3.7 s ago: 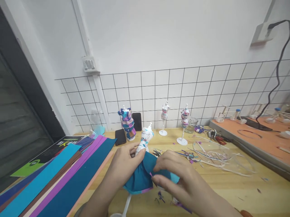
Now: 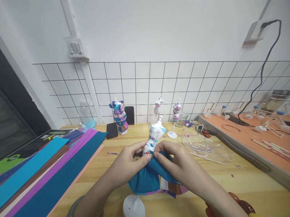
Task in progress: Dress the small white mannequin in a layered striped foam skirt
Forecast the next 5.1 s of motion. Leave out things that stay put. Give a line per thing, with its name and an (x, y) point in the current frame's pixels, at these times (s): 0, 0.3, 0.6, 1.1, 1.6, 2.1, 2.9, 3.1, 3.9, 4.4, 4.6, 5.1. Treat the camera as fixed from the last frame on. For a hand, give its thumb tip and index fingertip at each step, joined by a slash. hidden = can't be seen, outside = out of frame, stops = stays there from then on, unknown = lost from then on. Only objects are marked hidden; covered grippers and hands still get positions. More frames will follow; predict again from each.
small white mannequin on a stand: (150, 145) (151, 146) (146, 142) (141, 138) (134, 134) (134, 134) (137, 135) (144, 140) (148, 144) stops
teal layered striped foam skirt: (152, 175) (152, 174) (146, 167) (138, 165) (134, 162) (133, 162) (134, 165) (139, 171) (149, 171) stops
left hand: (153, 154)/(157, 139) (156, 156)/(157, 140) (148, 147)/(148, 139) (144, 143)/(144, 139) (136, 138)/(137, 133) (136, 138)/(136, 132) (138, 140)/(140, 137) (144, 149)/(145, 140) (149, 153)/(152, 139) (150, 153)/(151, 139) (150, 155)/(151, 141) (149, 152)/(150, 144)
right hand: (158, 153)/(156, 158) (156, 155)/(156, 157) (156, 152)/(155, 151) (145, 168)/(139, 169) (147, 163)/(141, 158) (153, 170)/(144, 169) (159, 169)/(144, 165) (156, 144)/(153, 144) (151, 155)/(156, 162) stops

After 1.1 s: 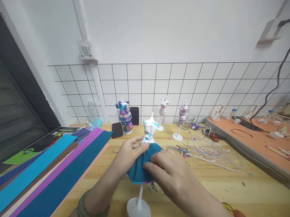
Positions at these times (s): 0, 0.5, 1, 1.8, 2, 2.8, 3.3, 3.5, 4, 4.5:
small white mannequin on a stand: (148, 139) (140, 134) (140, 134) (143, 135) (151, 141) (155, 144) (154, 144) (154, 144) (153, 143) (152, 142)
teal layered striped foam skirt: (144, 165) (141, 161) (140, 161) (141, 164) (146, 171) (155, 171) (155, 171) (155, 172) (155, 172) (157, 169)
left hand: (150, 143)/(150, 140) (143, 138)/(143, 133) (143, 138)/(142, 132) (145, 140)/(147, 137) (151, 149)/(151, 140) (156, 153)/(159, 140) (156, 154)/(158, 140) (157, 156)/(158, 142) (155, 152)/(156, 144) (155, 151)/(155, 139)
right hand: (152, 168)/(145, 169) (154, 163)/(147, 157) (161, 170)/(151, 169) (166, 170)/(151, 165) (163, 145)/(159, 145) (157, 155)/(162, 163) (158, 154)/(163, 163) (157, 154)/(162, 163) (159, 155)/(163, 164) (159, 155)/(162, 162)

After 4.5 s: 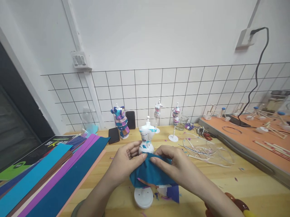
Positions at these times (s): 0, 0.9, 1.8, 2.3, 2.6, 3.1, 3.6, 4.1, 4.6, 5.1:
small white mannequin on a stand: (146, 145) (150, 147) (151, 150) (149, 150) (145, 147) (141, 145) (144, 148) (146, 149) stops
teal layered striped foam skirt: (151, 172) (152, 174) (154, 179) (154, 179) (149, 174) (139, 172) (144, 176) (152, 176) stops
left hand: (148, 154)/(149, 142) (150, 158)/(151, 142) (153, 157)/(154, 146) (153, 156)/(152, 148) (149, 151)/(146, 146) (145, 147)/(142, 145) (145, 152)/(142, 141) (147, 154)/(147, 144) (147, 154)/(151, 143) (149, 156)/(150, 143)
right hand: (153, 158)/(156, 165) (155, 160)/(156, 162) (155, 160)/(158, 163) (157, 164)/(155, 159) (153, 170)/(153, 156) (149, 176)/(146, 182) (156, 156)/(152, 152) (151, 162)/(156, 166) (151, 158)/(157, 164) (153, 157)/(156, 165)

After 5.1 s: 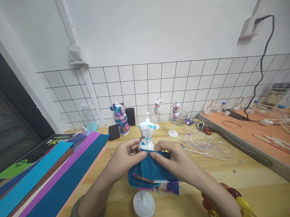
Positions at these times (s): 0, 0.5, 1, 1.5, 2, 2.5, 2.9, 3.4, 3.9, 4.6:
teal layered striped foam skirt: (151, 170) (153, 170) (154, 170) (154, 169) (157, 169) (156, 168) (155, 168) (156, 168) (157, 167) (156, 171)
right hand: (153, 153)/(156, 159) (155, 158)/(151, 161) (156, 153)/(157, 155) (156, 153)/(156, 156) (158, 154)/(158, 158) (157, 153)/(161, 159) (157, 154)/(160, 159) (157, 158)/(155, 161) (158, 151)/(159, 155) (157, 157)/(156, 156)

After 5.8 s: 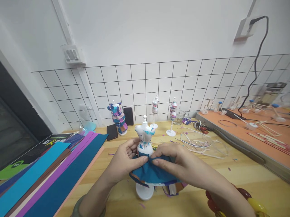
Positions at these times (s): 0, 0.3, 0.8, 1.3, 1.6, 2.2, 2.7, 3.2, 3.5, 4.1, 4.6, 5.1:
small white mannequin on a stand: (145, 146) (146, 146) (146, 144) (144, 144) (140, 142) (136, 139) (133, 139) (134, 139) (130, 137) (137, 141) (138, 142) (136, 140)
teal layered striped foam skirt: (154, 172) (153, 170) (152, 169) (151, 169) (147, 162) (139, 161) (137, 159) (140, 158) (138, 156) (142, 157) (143, 159) (139, 162)
left hand: (149, 157)/(148, 139) (149, 157)/(148, 139) (148, 155)/(149, 139) (150, 150)/(148, 140) (145, 145)/(142, 138) (141, 141)/(138, 136) (139, 140)/(138, 137) (141, 141)/(139, 135) (136, 139)/(136, 135) (143, 143)/(140, 141) (145, 145)/(141, 142) (141, 144)/(140, 138)
right hand: (155, 162)/(149, 164) (154, 158)/(154, 160) (153, 154)/(155, 155) (151, 155)/(152, 154) (153, 155)/(151, 140) (144, 166)/(144, 170) (146, 177)/(136, 172) (138, 180)/(133, 180) (144, 178)/(133, 178) (136, 176)/(128, 175) (136, 178)/(127, 178) (150, 167)/(139, 157)

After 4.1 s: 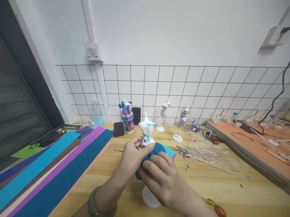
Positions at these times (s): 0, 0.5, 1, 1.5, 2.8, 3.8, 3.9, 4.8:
small white mannequin on a stand: (148, 140) (149, 141) (148, 139) (155, 146) (141, 133) (139, 131) (139, 130) (156, 151)
teal layered striped foam skirt: (153, 157) (154, 158) (150, 161) (160, 173) (146, 150) (151, 148) (151, 148) (166, 184)
left hand: (155, 143)/(150, 140) (156, 146)/(152, 142) (154, 143)/(152, 138) (158, 155)/(157, 143) (146, 139)/(141, 126) (144, 135)/(139, 124) (144, 135)/(139, 125) (159, 161)/(162, 143)
right hand: (147, 173)/(138, 172) (148, 176)/(138, 174) (165, 167)/(155, 155) (166, 151)/(168, 157) (155, 146)/(153, 162) (153, 160)/(154, 172) (154, 162)/(154, 171) (170, 159)/(166, 161)

